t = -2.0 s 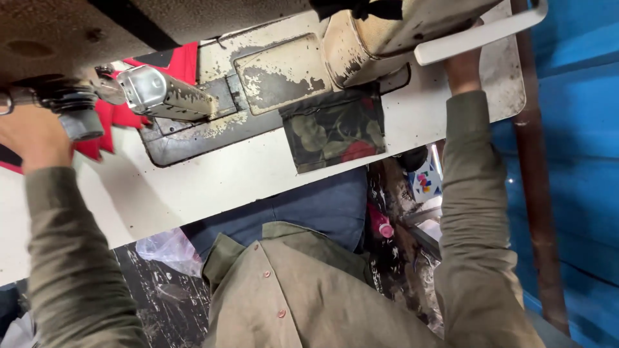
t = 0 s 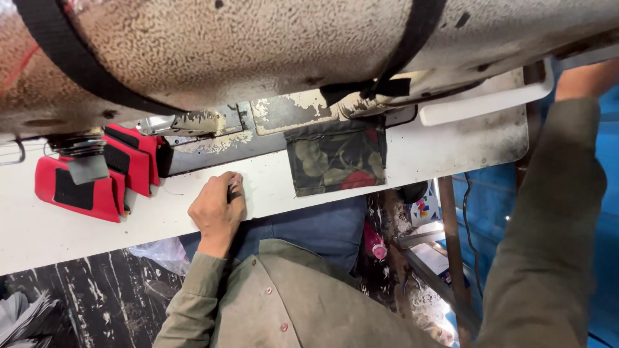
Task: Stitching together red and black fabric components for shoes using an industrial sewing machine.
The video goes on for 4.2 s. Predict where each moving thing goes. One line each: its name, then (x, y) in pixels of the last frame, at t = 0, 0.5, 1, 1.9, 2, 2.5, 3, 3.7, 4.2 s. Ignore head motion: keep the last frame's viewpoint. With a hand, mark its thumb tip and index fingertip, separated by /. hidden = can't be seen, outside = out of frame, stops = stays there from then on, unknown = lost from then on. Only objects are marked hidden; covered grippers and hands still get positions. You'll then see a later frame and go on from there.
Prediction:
purple-handled thread snips: (233, 188) (232, 192) (337, 227) (270, 220) (268, 223) (224, 227) (21, 253) (347, 230) (266, 167)
left hand: (238, 180)/(234, 177) (236, 182)/(232, 179) (341, 224)/(346, 196) (287, 213)/(278, 204) (286, 215)/(278, 206) (253, 228)/(243, 222) outside (350, 238)/(360, 217) (285, 162)/(291, 155)

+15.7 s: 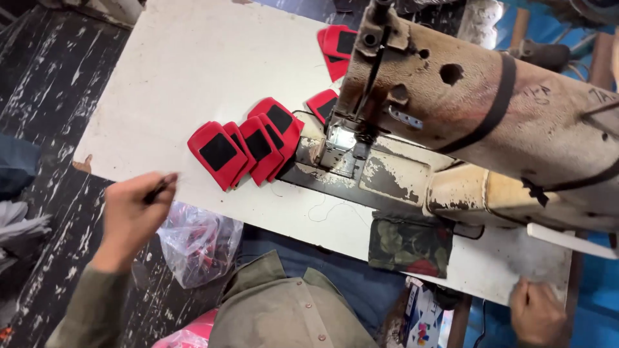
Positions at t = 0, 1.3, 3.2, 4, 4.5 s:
purple-handled thread snips: (157, 190) (383, 249) (369, 215) (295, 195) (244, 165)
left hand: (179, 185)/(180, 187) (380, 255)/(391, 241) (401, 226)/(414, 208) (306, 181)/(314, 188) (261, 158)/(241, 152)

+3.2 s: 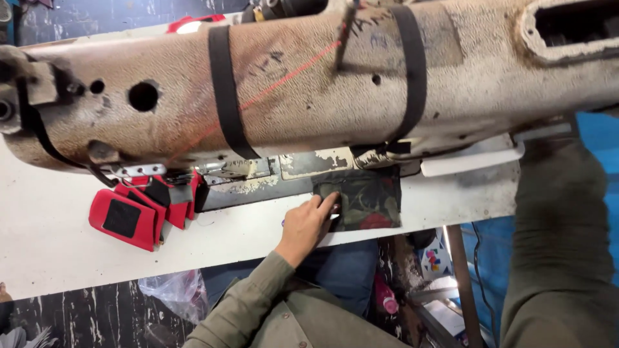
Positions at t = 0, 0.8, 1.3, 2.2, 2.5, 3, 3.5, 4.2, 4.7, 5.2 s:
purple-handled thread snips: (295, 222) (203, 245) (151, 228) (160, 148) (150, 211) (179, 227) (209, 239) (194, 226) (196, 222) (205, 179)
red shoe piece with black patch: hidden hidden hidden (159, 154) (157, 200) (208, 239) (190, 196) (184, 191) (183, 181) (189, 141)
red shoe piece with black back: (135, 176) (135, 176) (135, 176) (141, 130) (162, 139) stops
red shoe piece with black back: (158, 191) (158, 191) (158, 191) (181, 165) stops
left hand: (332, 217)/(336, 195) (205, 227)/(223, 226) (166, 212)/(143, 215) (162, 143)/(155, 139) (160, 201)/(153, 190) (203, 219)/(208, 213) (233, 225)/(206, 198) (215, 205)/(209, 192) (214, 193)/(202, 179) (225, 157)/(221, 152)
right hand: outside/(605, 6) (339, 205)/(340, 204) (250, 208)/(250, 203) (235, 218)/(227, 201) (224, 209)/(226, 180) (258, 229)/(256, 225) (233, 215)/(228, 211) (207, 312)/(199, 300) (347, 318)/(343, 310) (296, 218)/(295, 212)

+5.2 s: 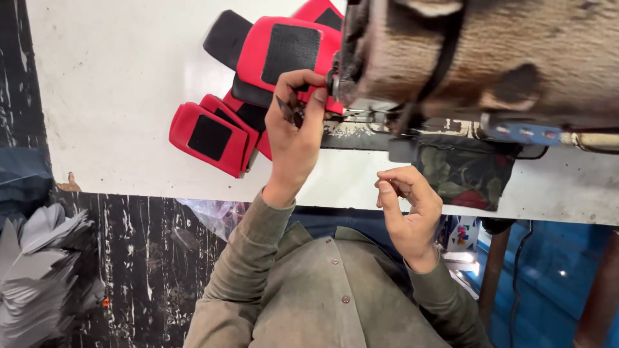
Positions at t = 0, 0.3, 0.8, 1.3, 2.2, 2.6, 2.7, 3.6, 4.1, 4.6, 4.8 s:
purple-handled thread snips: (291, 112) (292, 108) (291, 102) (285, 94) (286, 79) (285, 57) (285, 52) outside outside (258, 109) (264, 105)
red shoe piece with black patch: (290, 58) (288, 53) (287, 50) (276, 43) (271, 33) (274, 47) (274, 47) (274, 47) (274, 47) (288, 140) (293, 138)
red shoe piece with black patch: (321, 14) (321, 14) hidden hidden (366, 1) outside outside hidden hidden hidden hidden
left hand: (322, 90)/(319, 81) (323, 87)/(321, 78) (325, 80)/(322, 70) (317, 70)/(315, 58) (316, 62)/(314, 49) (311, 163)/(319, 156) (309, 178)/(322, 170) outside outside (299, 102)/(308, 83) (301, 99)/(311, 85)
right hand: (383, 183)/(382, 176) (375, 179)/(375, 172) (378, 185)/(379, 177) (395, 147)/(400, 122) (406, 92)/(399, 84) (419, 132)/(412, 125) (419, 133)/(412, 127) (425, 125)/(416, 121) (404, 90)/(393, 88) (341, 157)/(333, 161) (328, 167)/(322, 168)

